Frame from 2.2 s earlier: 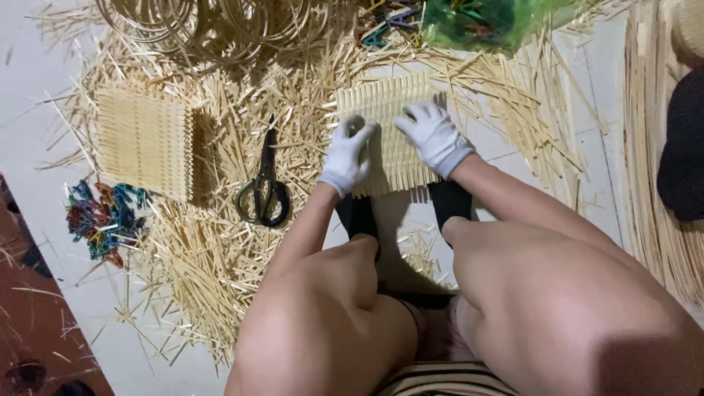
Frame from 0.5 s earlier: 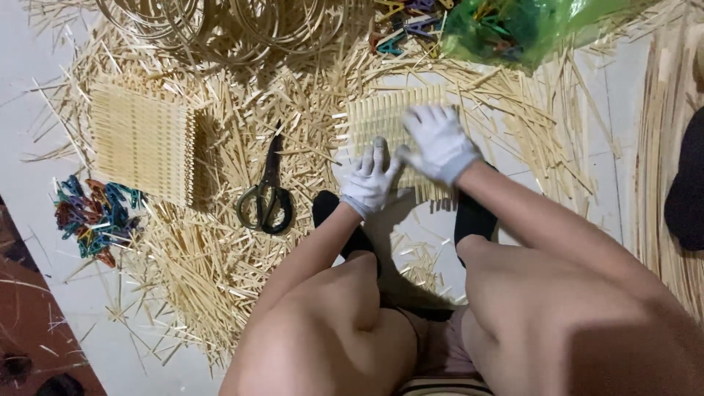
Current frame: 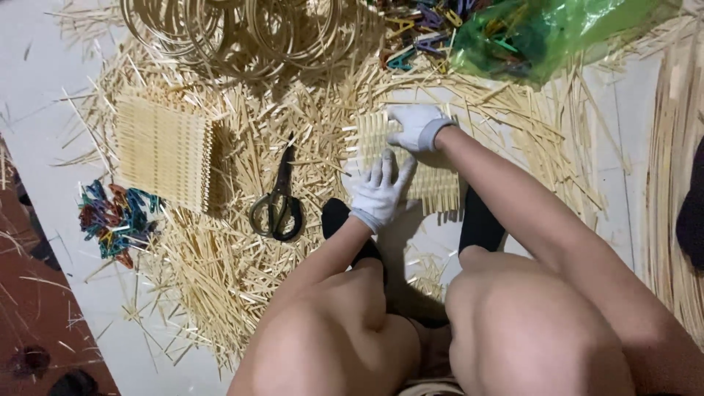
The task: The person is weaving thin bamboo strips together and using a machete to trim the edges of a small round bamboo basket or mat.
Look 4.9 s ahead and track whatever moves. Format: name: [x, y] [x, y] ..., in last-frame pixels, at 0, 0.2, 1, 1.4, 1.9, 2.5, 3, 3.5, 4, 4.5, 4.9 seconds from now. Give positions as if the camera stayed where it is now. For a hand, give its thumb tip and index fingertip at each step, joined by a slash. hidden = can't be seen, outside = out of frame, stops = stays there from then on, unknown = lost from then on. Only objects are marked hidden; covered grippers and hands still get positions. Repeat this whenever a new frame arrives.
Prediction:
woven bamboo mat: [407, 161] [406, 149] [411, 167] [408, 153] [411, 152] [409, 150] [409, 139] stops
bamboo ring: hidden hidden hidden hidden hidden [232, 92] [409, 136] [418, 145] [442, 153] [407, 138] [408, 142]
left hand: [416, 205]/[410, 159] [410, 190]/[407, 149] [384, 175]/[376, 162] [376, 143]/[360, 142] [303, 62]/[300, 76] [267, 123]/[279, 135] [374, 137]/[374, 131] [386, 139]/[389, 102] [393, 143]/[393, 103] [366, 137]/[358, 115] [366, 145]/[360, 138]
right hand: [388, 139]/[391, 118] [410, 144]/[416, 109] [432, 168]/[453, 157] [429, 166]/[404, 155] [434, 160]/[409, 154] [425, 161]/[406, 147] [435, 124]/[427, 120] [416, 163]/[411, 173] [411, 178]/[413, 187] [456, 125]/[451, 117] [446, 123]/[446, 110]

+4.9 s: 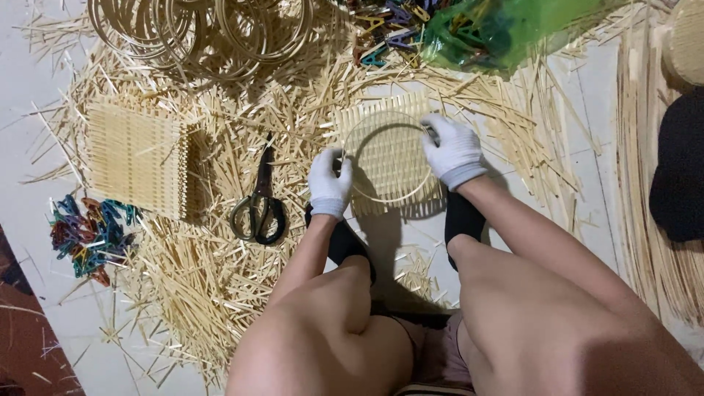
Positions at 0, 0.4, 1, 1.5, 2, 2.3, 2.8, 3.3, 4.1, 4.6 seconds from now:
woven bamboo mat: [387, 154] [387, 154] [387, 154] [389, 165] [389, 188] [392, 193] [392, 197] [393, 193] [390, 195] [377, 196]
bamboo ring: [388, 156] [386, 153] [385, 154] [389, 160] [391, 185] [394, 190] [396, 194] [395, 189] [391, 189] [388, 201]
left hand: [347, 161]/[341, 154] [348, 159]/[339, 148] [348, 158]/[342, 151] [353, 162]/[345, 134] [358, 188]/[351, 164] [358, 190]/[354, 169] [362, 181]/[356, 173] [368, 163]/[377, 152] [372, 155]/[375, 151] [394, 214]/[390, 208]
right hand: [424, 136]/[424, 123] [420, 134]/[419, 120] [419, 139]/[422, 121] [421, 148]/[421, 126] [428, 172]/[426, 151] [429, 176]/[426, 159] [412, 166]/[410, 152] [406, 156]/[399, 149] [384, 144]/[392, 151] [366, 166]/[369, 156]

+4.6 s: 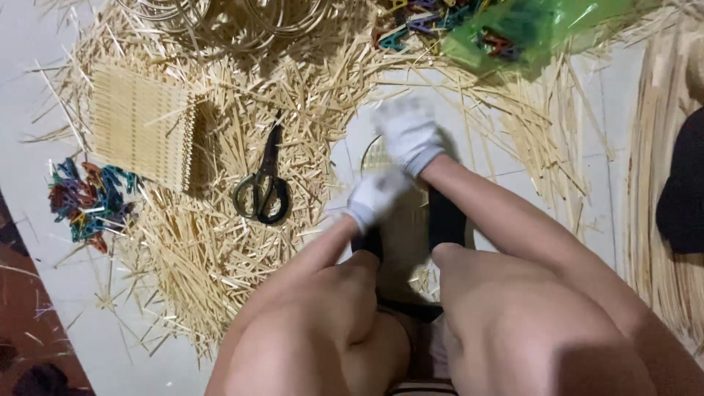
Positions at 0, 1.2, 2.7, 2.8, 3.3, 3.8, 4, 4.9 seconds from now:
woven bamboo mat: [387, 163] [422, 160] [410, 179] [410, 178] [409, 177] [409, 179] [416, 172] [427, 166]
bamboo ring: [396, 171] [422, 165] [410, 176] [410, 175] [411, 173] [411, 176] [417, 174] [427, 166]
left hand: [400, 184]/[396, 179] [404, 140]/[397, 136] [386, 137]/[388, 137] [389, 139]/[391, 139] [380, 153]/[379, 145] [378, 157]/[380, 160] [378, 153]/[376, 144] [439, 120]/[438, 115]
right hand: [379, 130]/[381, 121] [456, 146]/[460, 142] [402, 127]/[413, 131] [404, 126]/[411, 131] [386, 133]/[389, 127] [390, 133]/[396, 133] [434, 133]/[430, 128] [464, 159]/[463, 154]

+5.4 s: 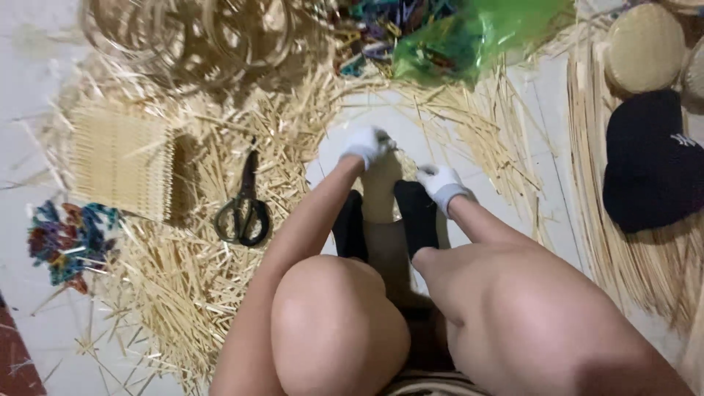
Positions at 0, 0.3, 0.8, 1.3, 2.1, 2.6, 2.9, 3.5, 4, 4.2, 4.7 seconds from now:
woven bamboo mat: [386, 185] [388, 185] [388, 185] [389, 177] [386, 176] [387, 168] [388, 171] [376, 168] [354, 120] [376, 161] [366, 156]
bamboo ring: [386, 185] [388, 185] [388, 185] [389, 181] [386, 180] [387, 171] [388, 173] [376, 170] [354, 122] [376, 162] [367, 158]
round wooden mold with block handle: hidden hidden hidden [373, 172] [385, 163] [384, 168] [385, 171] [369, 166] [348, 123] [366, 161] [357, 156]
left hand: [393, 144]/[385, 139] [241, 208]/[247, 201] [301, 229]/[299, 219] [375, 187]/[366, 169] [366, 185]/[366, 175] [287, 326]/[270, 287] [295, 326]/[276, 295] [319, 334]/[306, 297] [326, 347]/[315, 302] [326, 336]/[314, 294] [319, 353]/[306, 314]
right hand: [417, 171]/[420, 166] [439, 158]/[434, 157] [491, 167]/[490, 155] [402, 198]/[390, 163] [404, 176]/[404, 161] [395, 198]/[387, 195] [335, 195]/[338, 201] [361, 181]/[392, 146] [339, 155]/[352, 103] [358, 179]/[370, 140] [351, 171]/[368, 125]

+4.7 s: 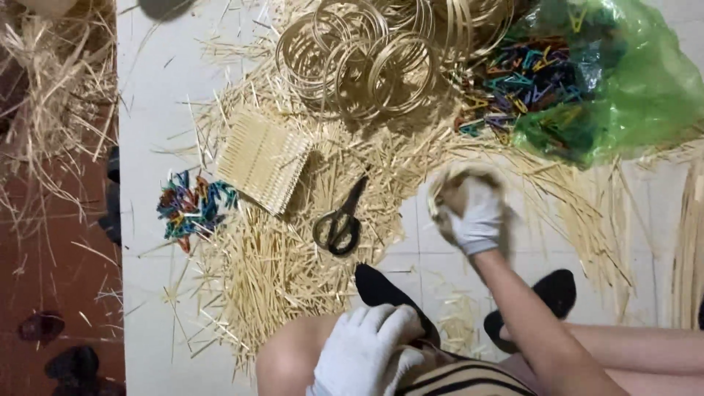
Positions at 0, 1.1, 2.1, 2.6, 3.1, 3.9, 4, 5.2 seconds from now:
woven bamboo mat: [464, 201] [467, 209] [483, 217] [480, 219] [484, 200] [501, 172] [494, 176] [515, 155]
bamboo ring: [464, 204] [467, 210] [485, 222] [483, 223] [487, 203] [507, 174] [500, 180] [525, 159]
round wooden mold with block handle: [455, 199] [466, 207] [464, 217] [458, 211] [456, 207] [473, 174] [468, 180] [487, 157]
large black scissors: [343, 217] [357, 240] [403, 246] [434, 255] [433, 250] [444, 249] [449, 244] [464, 239]
left hand: [417, 358]/[412, 317] [348, 300]/[344, 292] [399, 269]/[385, 267] [434, 271]/[415, 269] [431, 266]/[418, 275] [441, 270]/[434, 268] [444, 265]/[439, 263] [461, 257]/[453, 252]
right hand: [441, 211]/[472, 176] [501, 235]/[486, 223] [506, 229]/[505, 209] [496, 225]/[489, 204] [497, 208]/[498, 136] [513, 184]/[510, 133] [506, 187]/[501, 138] [564, 102]/[530, 105]

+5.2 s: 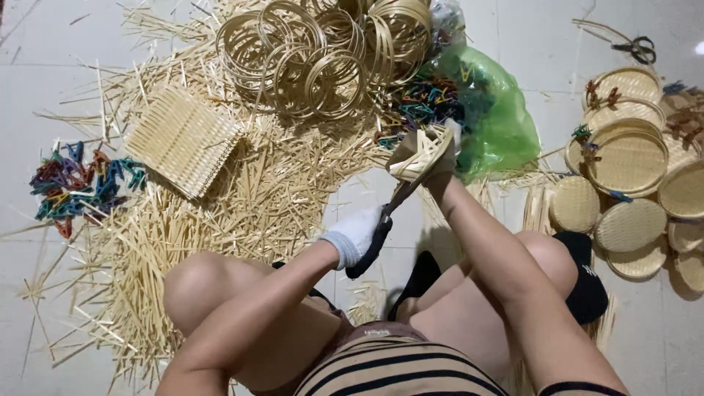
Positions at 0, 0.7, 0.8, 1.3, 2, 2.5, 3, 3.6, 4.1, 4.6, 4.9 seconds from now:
left hand: [386, 224]/[378, 223] [377, 244]/[374, 240] [379, 246]/[373, 240] [379, 243]/[377, 231] [378, 234]/[373, 243] [373, 246]/[374, 237] [371, 247]/[371, 240] [371, 248]/[372, 237] [380, 242]/[373, 237] [375, 241]/[370, 235] [379, 234]/[367, 227]
right hand: [460, 117]/[436, 120] [455, 115]/[439, 127] [449, 114]/[434, 128] [437, 123]/[426, 132] [454, 118]/[437, 131] [458, 112]/[440, 112] [454, 117]/[434, 136] [464, 108]/[443, 126] [467, 114]/[446, 136] [460, 112]/[441, 137] [465, 110]/[446, 134]

